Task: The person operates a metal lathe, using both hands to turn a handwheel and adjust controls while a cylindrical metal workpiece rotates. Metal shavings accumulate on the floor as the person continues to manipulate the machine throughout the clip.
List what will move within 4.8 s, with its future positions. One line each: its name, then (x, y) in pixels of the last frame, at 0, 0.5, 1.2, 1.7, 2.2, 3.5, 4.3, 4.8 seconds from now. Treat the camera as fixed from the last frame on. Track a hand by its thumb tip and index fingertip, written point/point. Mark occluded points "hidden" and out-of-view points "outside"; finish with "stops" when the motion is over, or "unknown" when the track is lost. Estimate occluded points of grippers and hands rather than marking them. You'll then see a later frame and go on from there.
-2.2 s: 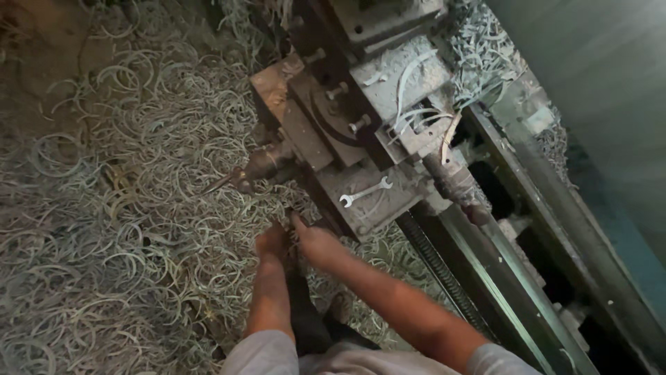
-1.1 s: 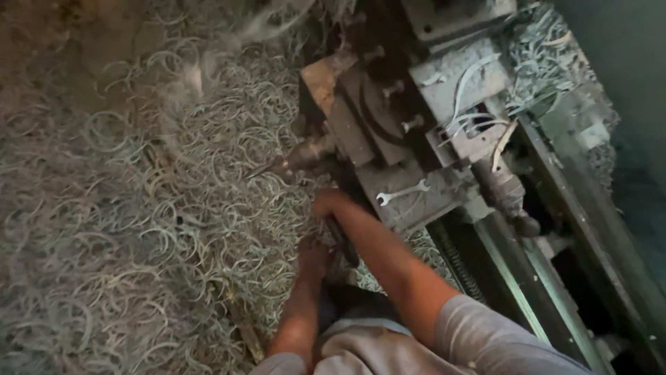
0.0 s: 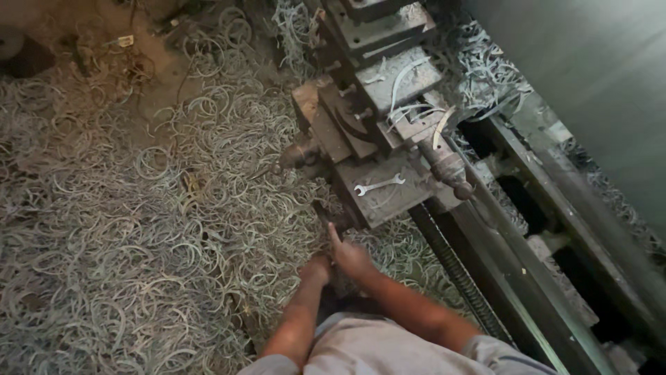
dark metal handwheel: (331, 229) (334, 231) (336, 232) (340, 235) (340, 233) (343, 231) (342, 230) (343, 238)
left hand: (333, 267)/(328, 261) (335, 266)/(331, 258) (328, 257)/(327, 257) (329, 252)/(326, 252) (325, 242)/(323, 246) (318, 228)/(316, 229) (318, 221)/(315, 219) (316, 222)/(309, 217)
right hand: (338, 251)/(335, 223) (338, 246)/(333, 213) (328, 230)/(323, 203) (323, 228)/(322, 220) (319, 216)/(323, 213) (344, 239)/(337, 212) (353, 264)/(356, 233) (434, 216)/(441, 203)

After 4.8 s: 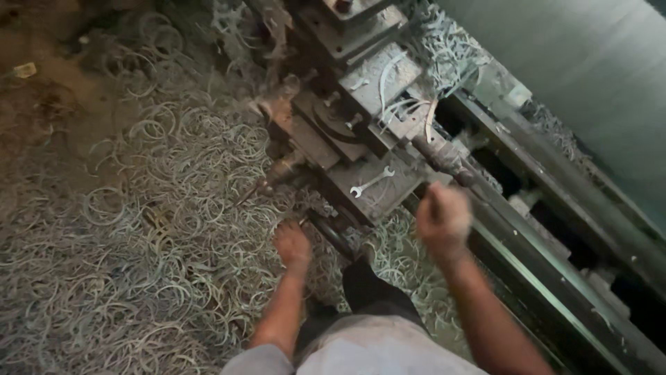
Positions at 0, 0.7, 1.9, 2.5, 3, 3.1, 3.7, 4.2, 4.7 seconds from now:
dark metal handwheel: (331, 234) (328, 235) (325, 234) (326, 234) (325, 232) (326, 233) (321, 226) stops
left hand: (299, 225)/(291, 221) (301, 223)/(293, 219) (307, 231)/(302, 235) (321, 241)/(316, 240) (333, 247)/(321, 249) (334, 249)/(322, 252) (335, 255)/(325, 256) (335, 265)/(326, 261) (339, 260)/(326, 256)
right hand: (425, 198)/(430, 184) (445, 162)/(457, 148) (444, 157)/(454, 146) (444, 154)/(454, 143) (445, 154)/(455, 143) (445, 154)/(455, 142) (435, 156)/(446, 140) (332, 258)/(327, 230) (332, 246)/(314, 211)

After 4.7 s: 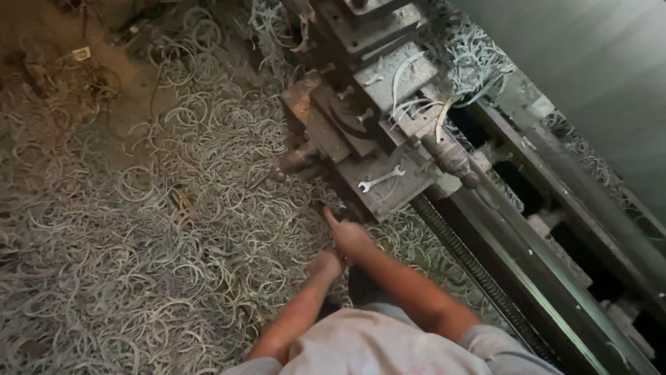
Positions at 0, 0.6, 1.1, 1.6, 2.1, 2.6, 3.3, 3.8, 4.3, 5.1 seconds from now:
dark metal handwheel: (335, 226) (339, 229) (342, 228) (338, 220) (337, 223) (334, 229) (333, 228) (337, 232) (338, 249) (338, 240)
left hand: (348, 260)/(335, 254) (336, 241)/(332, 243) (329, 237)/(329, 241) (321, 227)/(318, 229) (311, 217)/(309, 216) (307, 219)/(302, 220) (312, 225)/(308, 226) (324, 239)/(315, 231) (323, 250)/(319, 248) (332, 264)/(328, 265)
right hand: (343, 245)/(329, 209) (326, 221)/(324, 203) (328, 223)/(329, 214) (322, 210)/(326, 206) (348, 253)/(345, 225) (345, 261)/(346, 235) (339, 245)/(329, 210) (333, 236)/(324, 208) (320, 236)/(315, 223) (315, 222)/(319, 218)

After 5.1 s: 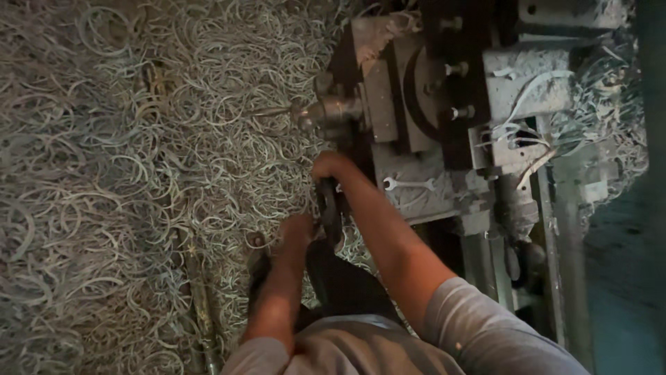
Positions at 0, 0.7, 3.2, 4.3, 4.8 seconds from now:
dark metal handwheel: (329, 206) (326, 187) (331, 186) (343, 182) (337, 199)
left hand: (312, 227)/(306, 225) (315, 215)/(310, 215) (329, 223)/(320, 223) (338, 220)/(329, 212) (328, 238)/(318, 231)
right hand: (316, 179)/(320, 176) (330, 216)/(339, 181) outside unknown

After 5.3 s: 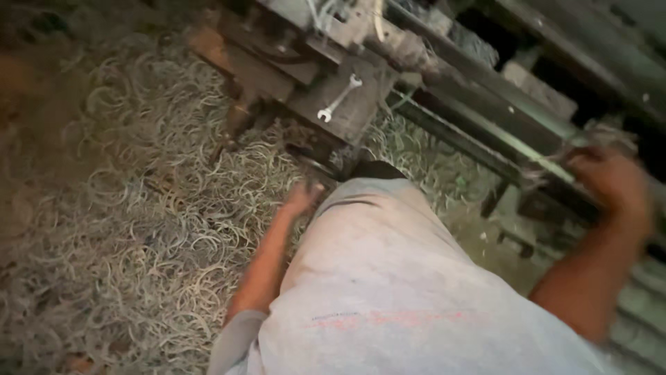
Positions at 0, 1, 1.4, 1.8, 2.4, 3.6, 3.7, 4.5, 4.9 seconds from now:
dark metal handwheel: (314, 166) (309, 148) (308, 146) (305, 147) (308, 145) (312, 141) (311, 144) (313, 133) (329, 124)
left hand: (317, 186)/(307, 182) (277, 150)/(268, 145) (335, 173)/(327, 174) (281, 152)/(269, 150) (279, 143)/(274, 143) (334, 166)/(329, 163) (336, 167)/(330, 166) (347, 163)/(337, 163) (356, 154)/(350, 151)
right hand: (565, 198)/(583, 183) (464, 168)/(465, 181) (458, 196)/(462, 205) (452, 209)/(459, 211) (436, 60)/(452, 30) (402, 30)/outside (401, 29)/outside (400, 19)/outside (452, 7)/outside

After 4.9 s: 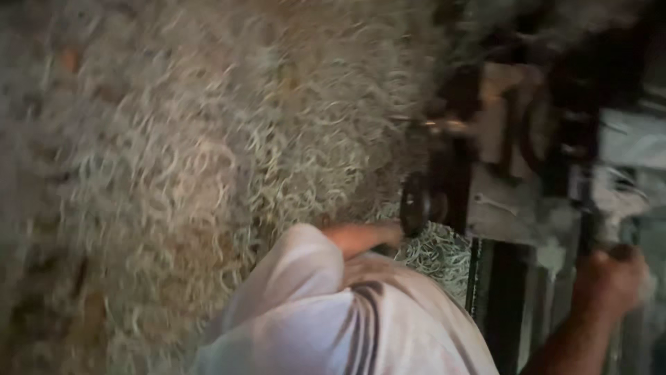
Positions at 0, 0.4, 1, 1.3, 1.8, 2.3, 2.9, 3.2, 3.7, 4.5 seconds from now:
dark metal handwheel: (414, 204) (418, 194) (405, 205) (395, 191) (397, 191) (399, 193) (395, 195) (401, 199) (403, 201) (399, 209)
left hand: (406, 243)/(401, 235) (412, 231)/(410, 227) (408, 233)/(405, 220) (377, 222)/(373, 220) (382, 223)/(377, 216) (380, 204)/(376, 198) (379, 193)/(373, 191) (382, 188)/(376, 188) (382, 184)/(378, 182) (382, 180)/(378, 179)
right hand: (601, 260)/(612, 256) (588, 238)/(603, 235) (583, 228)/(600, 222) (579, 220)/(605, 204) (588, 221)/(621, 205) (550, 235)/(570, 223) (394, 223)/(405, 193) (400, 220)/(413, 188) (401, 220)/(418, 189) (401, 246)/(411, 218)

